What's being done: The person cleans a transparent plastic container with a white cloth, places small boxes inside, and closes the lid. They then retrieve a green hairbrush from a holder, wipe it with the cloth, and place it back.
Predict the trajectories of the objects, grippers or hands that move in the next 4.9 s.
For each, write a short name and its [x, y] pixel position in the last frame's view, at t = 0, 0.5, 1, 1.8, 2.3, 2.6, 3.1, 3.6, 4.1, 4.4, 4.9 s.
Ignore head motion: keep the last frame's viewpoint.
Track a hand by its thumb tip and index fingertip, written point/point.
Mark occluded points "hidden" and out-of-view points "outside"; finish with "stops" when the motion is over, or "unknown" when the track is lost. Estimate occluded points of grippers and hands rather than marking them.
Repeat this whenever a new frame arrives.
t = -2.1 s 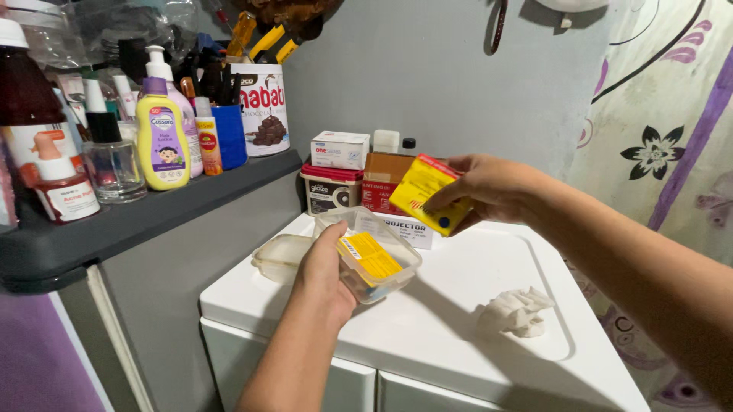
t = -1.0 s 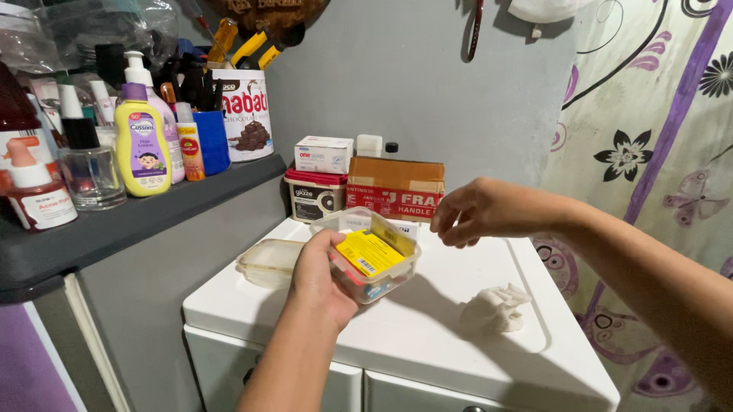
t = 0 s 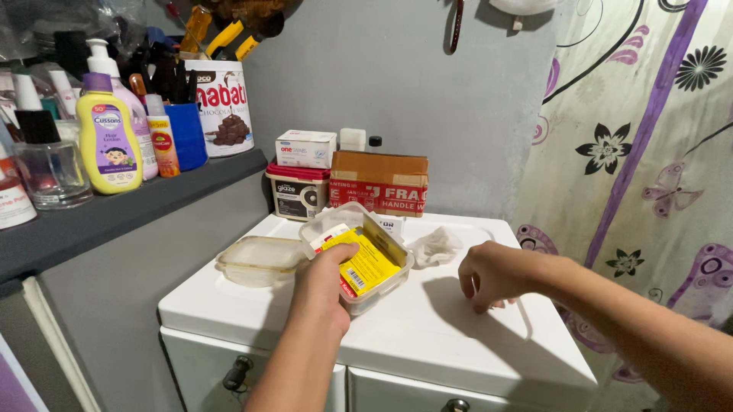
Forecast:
transparent plastic container: [357, 256] [364, 254] [362, 255] [231, 287] [189, 301] [204, 278] [258, 249] [257, 233] [269, 232] [261, 247] [286, 272]
clear lid with yellow rim: [261, 260] [261, 260] [261, 260] [261, 260] [255, 255] [238, 210] [180, 222] [202, 224] [220, 225] [209, 228] [248, 273]
flat yellow packets: [363, 260] [366, 260] [364, 258] [238, 284] [193, 301] [207, 276] [259, 234] [255, 230] [270, 231] [262, 233] [293, 277]
left hand: [352, 244]/[349, 234] [357, 231]/[353, 229] [354, 237]/[355, 230] [210, 261]/[231, 256] [133, 267]/[178, 270] [128, 242]/[176, 245] [229, 204]/[249, 202] [244, 223]/[231, 205] [251, 214]/[252, 198] [241, 208]/[256, 210] [301, 237]/[301, 223]
right hand: [479, 305]/[476, 298] [414, 243]/[391, 245] [391, 219]/[387, 211] [300, 253]/[299, 222] [301, 267]/[304, 231] [294, 203]/[300, 219] [260, 264]/[294, 212] [278, 206]/[298, 201] [292, 196]/[285, 217] [293, 261]/[287, 183] [331, 330]/[262, 182]

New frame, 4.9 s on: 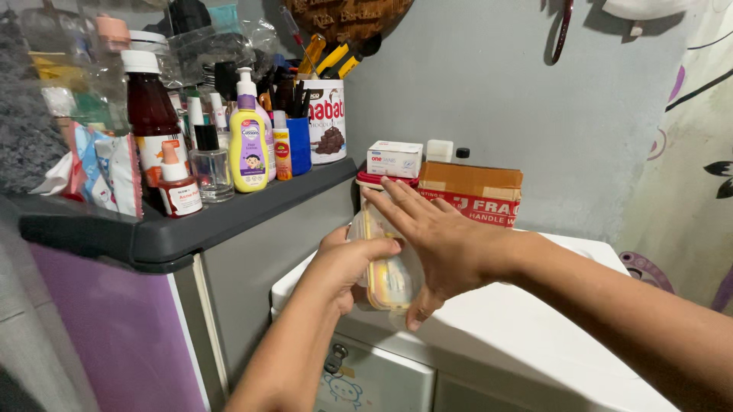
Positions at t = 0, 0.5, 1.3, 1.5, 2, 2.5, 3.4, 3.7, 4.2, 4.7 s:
transparent plastic container: [379, 272] [377, 262] [380, 244] [389, 243] [397, 244] [410, 244] [427, 113] [400, 130] [398, 134] [398, 136]
clear lid with yellow rim: [389, 265] [384, 259] [384, 229] [394, 230] [399, 233] [409, 230] [428, 96] [399, 112] [398, 121] [399, 125]
left hand: [394, 241]/[390, 229] [388, 240]/[385, 230] [384, 224]/[369, 230] [402, 229]/[387, 230] [409, 236]/[400, 234] [405, 227]/[399, 227] [391, 173]/[379, 159] [393, 176]/[384, 159] [411, 175]/[393, 157] [415, 187]/[399, 168]
right hand: [421, 332]/[365, 190] [400, 314]/[354, 207] [389, 296]/[405, 184] [398, 296]/[404, 183] [408, 291]/[408, 193] [418, 284]/[433, 198] [436, 122]/[446, 93] [411, 133]/[416, 105] [414, 138]/[420, 118] [415, 142]/[419, 122]

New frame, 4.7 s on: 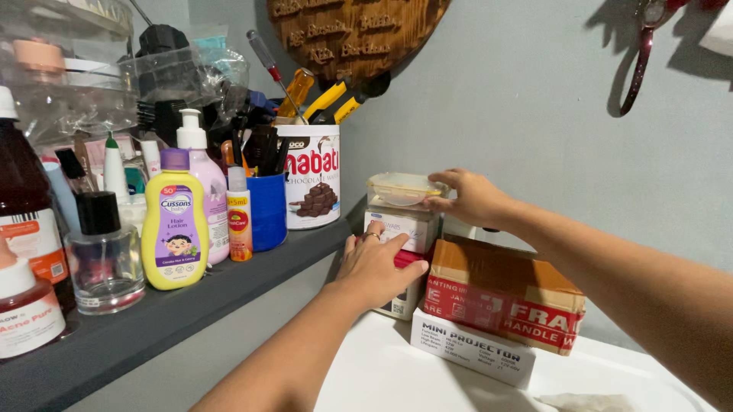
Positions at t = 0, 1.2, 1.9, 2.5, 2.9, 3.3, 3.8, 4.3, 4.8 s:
left hand: [423, 267]/[404, 237] [209, 277]/[182, 229] unknown
right hand: [426, 205]/[432, 179] [249, 264]/[246, 207] outside outside outside outside outside outside outside

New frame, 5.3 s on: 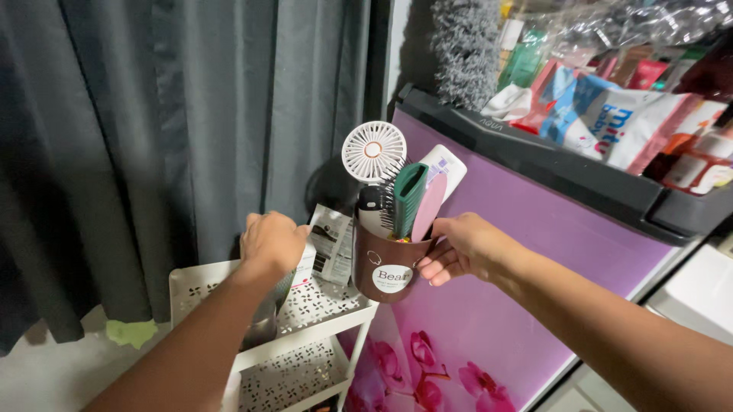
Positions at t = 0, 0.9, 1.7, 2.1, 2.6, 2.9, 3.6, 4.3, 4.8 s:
brown Bear mug: [389, 265] [584, 306] outside outside outside outside stops
green hairbrush: [408, 200] outside outside outside outside outside outside outside outside
flat green sachet: [283, 286] [264, 293] stops
left hand: [309, 227]/[291, 241] [429, 215]/[443, 203] outside outside outside outside outside outside outside
right hand: [429, 228]/[420, 249] [634, 230]/[613, 252] outside outside outside outside outside outside outside

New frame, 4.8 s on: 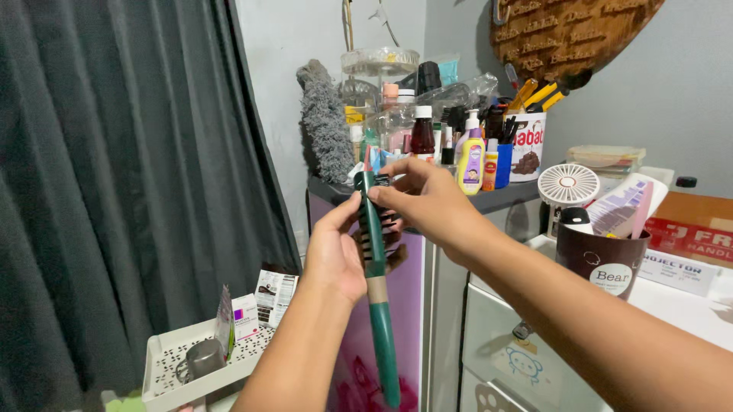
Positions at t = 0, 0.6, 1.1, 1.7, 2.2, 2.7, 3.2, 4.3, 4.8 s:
green hairbrush: [376, 275] [407, 276] [427, 279] [436, 244] [427, 225] [407, 232] [417, 226] [458, 246] [454, 236]
left hand: [356, 191]/[381, 202] [416, 214]/[428, 216] [414, 212]/[447, 219] [378, 182]/[410, 186] [393, 198]/[396, 210] [365, 219]/[369, 221] [369, 225]/[373, 222] [412, 211]/[409, 223] [464, 217]/[423, 220]
right hand: [378, 192]/[382, 179] [431, 187]/[425, 188] [460, 203]/[456, 212] [432, 248]/[425, 244] [442, 251]/[442, 223] [426, 254]/[427, 225] [431, 247]/[433, 221] [459, 249]/[449, 246] [452, 247]/[446, 242]

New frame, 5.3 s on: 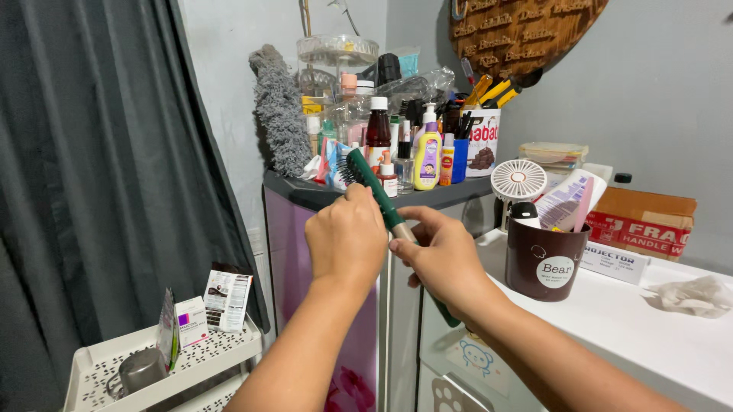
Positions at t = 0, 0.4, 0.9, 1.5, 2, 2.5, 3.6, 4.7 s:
green hairbrush: [394, 223] [417, 233] [409, 235] [409, 233] [400, 230] [407, 230] [413, 220] [385, 216]
left hand: [370, 191]/[363, 207] [316, 182]/[330, 196] [354, 177]/[347, 206] [339, 173]/[343, 180] [340, 198]/[348, 209] [338, 194]/[345, 194] [345, 191]/[344, 200] [234, 325]/[231, 330]
right hand: [395, 245]/[399, 218] [419, 233]/[412, 236] [416, 237]/[401, 238] [419, 234]/[403, 234] [408, 233]/[397, 235] [411, 231]/[401, 231] [426, 214]/[407, 212] [399, 238]/[392, 204]

